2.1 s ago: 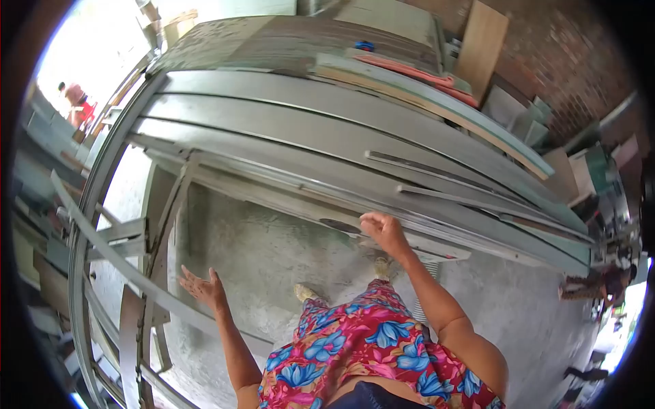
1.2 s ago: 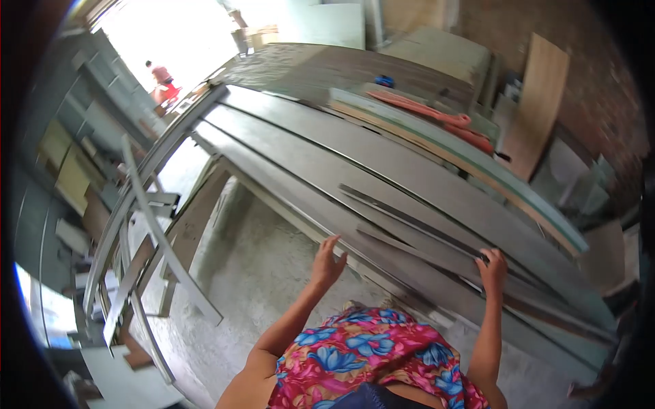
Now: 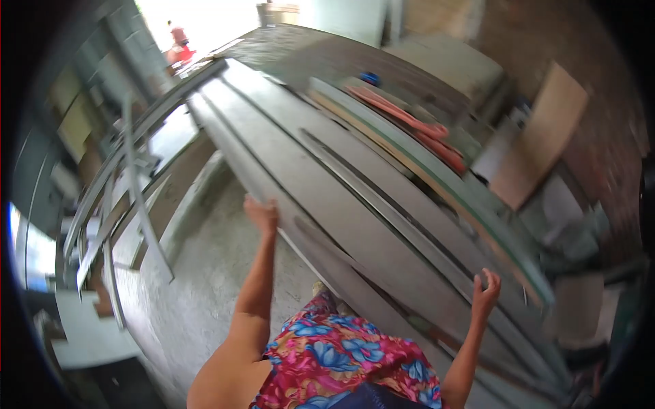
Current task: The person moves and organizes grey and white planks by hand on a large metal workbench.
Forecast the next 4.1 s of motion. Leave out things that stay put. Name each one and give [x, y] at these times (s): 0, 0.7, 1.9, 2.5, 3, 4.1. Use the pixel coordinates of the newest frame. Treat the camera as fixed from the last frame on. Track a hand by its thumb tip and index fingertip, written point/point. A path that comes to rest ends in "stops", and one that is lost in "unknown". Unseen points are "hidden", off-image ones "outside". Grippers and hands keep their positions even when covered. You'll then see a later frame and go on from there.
long thin grey plank with dark edge: [435, 240] [431, 228] [431, 228] [431, 228] [431, 228] [464, 230]
metal sliding saw table with crosscut fence: [353, 220] [371, 241] [342, 225] [361, 221] [376, 219] [374, 192]
left hand: [273, 199]/[248, 193] [273, 196]/[280, 209] [274, 197]/[283, 210] [296, 221]/[306, 235] [321, 241]/[330, 258] [383, 283]/[385, 293]
right hand: [479, 277]/[486, 271] [477, 369]/[484, 376] [479, 369]/[491, 369] [488, 376]/[497, 378] [523, 327]/[531, 324] [502, 294]/[506, 287]

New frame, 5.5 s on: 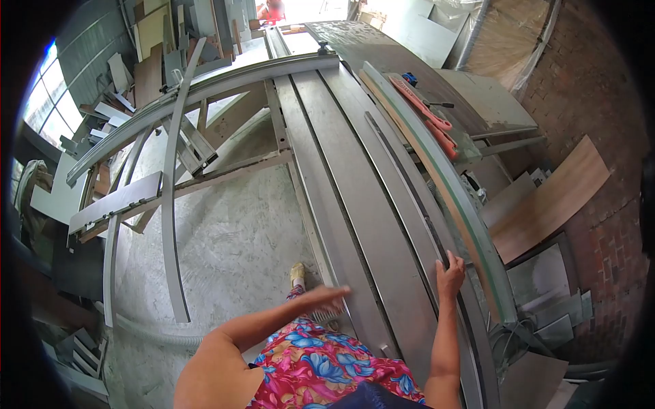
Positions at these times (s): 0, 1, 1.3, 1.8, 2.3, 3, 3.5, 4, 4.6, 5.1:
long thin grey plank with dark edge: [437, 235] [454, 256] [455, 253] [446, 239] [438, 222] [434, 210] [444, 211] [456, 240] [467, 299] [458, 268]
metal sliding saw table with crosscut fence: [381, 225] [396, 248] [399, 246] [395, 231] [393, 224] [389, 220] [387, 219] [410, 285] stops
left hand: [347, 291]/[342, 303] [341, 248]/[340, 261] [344, 256]/[342, 268] [348, 268]/[343, 279] [355, 287]/[347, 299] [356, 294]/[351, 303] [357, 299]/[354, 305] [352, 302]/[347, 309] [346, 285]/[332, 281] [434, 268]/[443, 241]
right hand: [439, 263]/[450, 252] [467, 303]/[475, 297] [467, 288]/[474, 282] [454, 251]/[461, 246] [444, 226]/[451, 220] [441, 212]/[446, 207] [444, 213]/[450, 208] [435, 202]/[447, 191] [493, 404]/[505, 400] [491, 408]/[496, 407]

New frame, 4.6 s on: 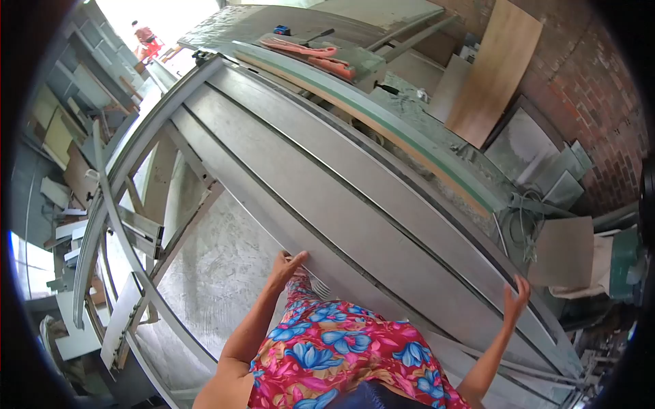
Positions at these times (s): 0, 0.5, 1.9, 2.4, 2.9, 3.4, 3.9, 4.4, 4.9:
long thin grey plank with dark edge: [435, 199] [413, 178] [406, 177] [395, 168] [388, 162] [384, 157] [380, 150] [374, 146] [360, 136]
metal sliding saw table with crosscut fence: [353, 223] [353, 223] [353, 223] [353, 223] [316, 187] [311, 184] [307, 181] [299, 174] [284, 164]
left hand: [303, 252]/[294, 254] [366, 197]/[358, 169] [385, 171]/[374, 144] [245, 203]/[222, 205] [248, 202]/[241, 210] [248, 202]/[240, 209] [247, 200]/[240, 207] [242, 196]/[236, 203] [236, 190]/[231, 197]
right hand: [508, 286]/[517, 277] [511, 289]/[516, 285] [502, 270]/[506, 269] [499, 265]/[503, 264] [488, 250]/[492, 249] [477, 238]/[481, 237] [468, 230]/[473, 229] [456, 219]/[461, 218] [441, 202]/[447, 200]

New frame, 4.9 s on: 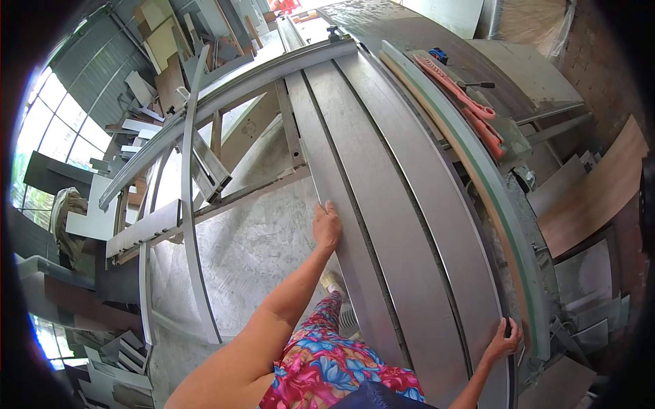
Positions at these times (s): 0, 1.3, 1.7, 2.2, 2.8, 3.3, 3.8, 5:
long thin grey plank with dark edge: [476, 213] [458, 172] [453, 154] [444, 137] [431, 123] [418, 107] [392, 87] [358, 64]
metal sliding saw table with crosscut fence: [397, 215] [376, 171] [370, 157] [363, 138] [353, 122] [345, 109] [336, 97] [322, 84]
left hand: [329, 202]/[319, 203] [318, 166]/[309, 171] [315, 151]/[307, 157] [312, 135]/[305, 141] [306, 116]/[301, 124] [301, 105]/[297, 112] [297, 95]/[293, 103] [288, 82]/[285, 88]
right hand: [506, 320]/[511, 322] [490, 242]/[497, 244] [477, 207]/[485, 210] [460, 170]/[468, 174] [435, 131]/[443, 135] [419, 113]/[427, 115] [393, 89]/[400, 91] [358, 75]/[360, 71]

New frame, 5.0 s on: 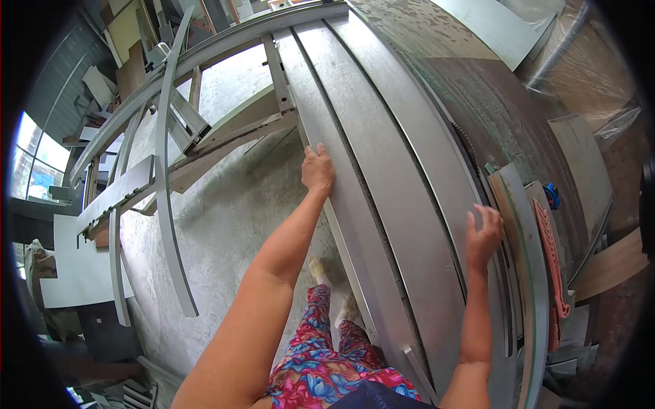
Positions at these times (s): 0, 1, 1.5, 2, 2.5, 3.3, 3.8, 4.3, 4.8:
long thin grey plank with dark edge: [477, 184] [438, 114] [422, 89] [424, 91] [416, 76] [414, 81] [406, 66] [412, 93] [423, 144]
metal sliding saw table with crosscut fence: [389, 174] [367, 129] [363, 120] [361, 112] [353, 102] [350, 105] [354, 103] [365, 124] [375, 142]
left hand: [320, 146]/[310, 150] [319, 139]/[308, 141] [320, 129]/[311, 128] [316, 119]/[306, 120] [308, 110]/[301, 111] [301, 98]/[293, 102] [304, 102]/[295, 108] [308, 111]/[303, 125] [306, 110]/[300, 126]
right hand: [471, 215]/[478, 207] [421, 85]/[422, 86] [405, 65]/[406, 67] [416, 94]/[419, 83] [407, 65]/[405, 62] [397, 66]/[401, 64] [392, 53]/[400, 57] [472, 175]/[469, 185] [470, 300]/[474, 303]

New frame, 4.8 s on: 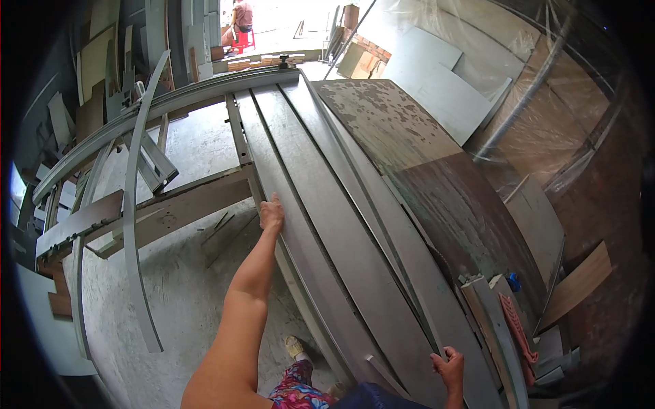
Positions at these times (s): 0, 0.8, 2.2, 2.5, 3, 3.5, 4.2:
long thin grey plank with dark edge: [384, 230] [426, 299] [476, 393] [475, 403] [471, 405] [476, 408] outside
metal sliding saw table with crosscut fence: [338, 225] [350, 263] [409, 381] [411, 394] [404, 401] [415, 402] outside
left hand: [275, 193]/[267, 205] [282, 221]/[273, 231] [347, 357]/[329, 356] [352, 376]/[338, 374] [362, 396]/[347, 393] [372, 405]/[353, 400] outside
right hand: [433, 355]/[437, 357] [460, 405]/[468, 398] outside outside outside outside outside

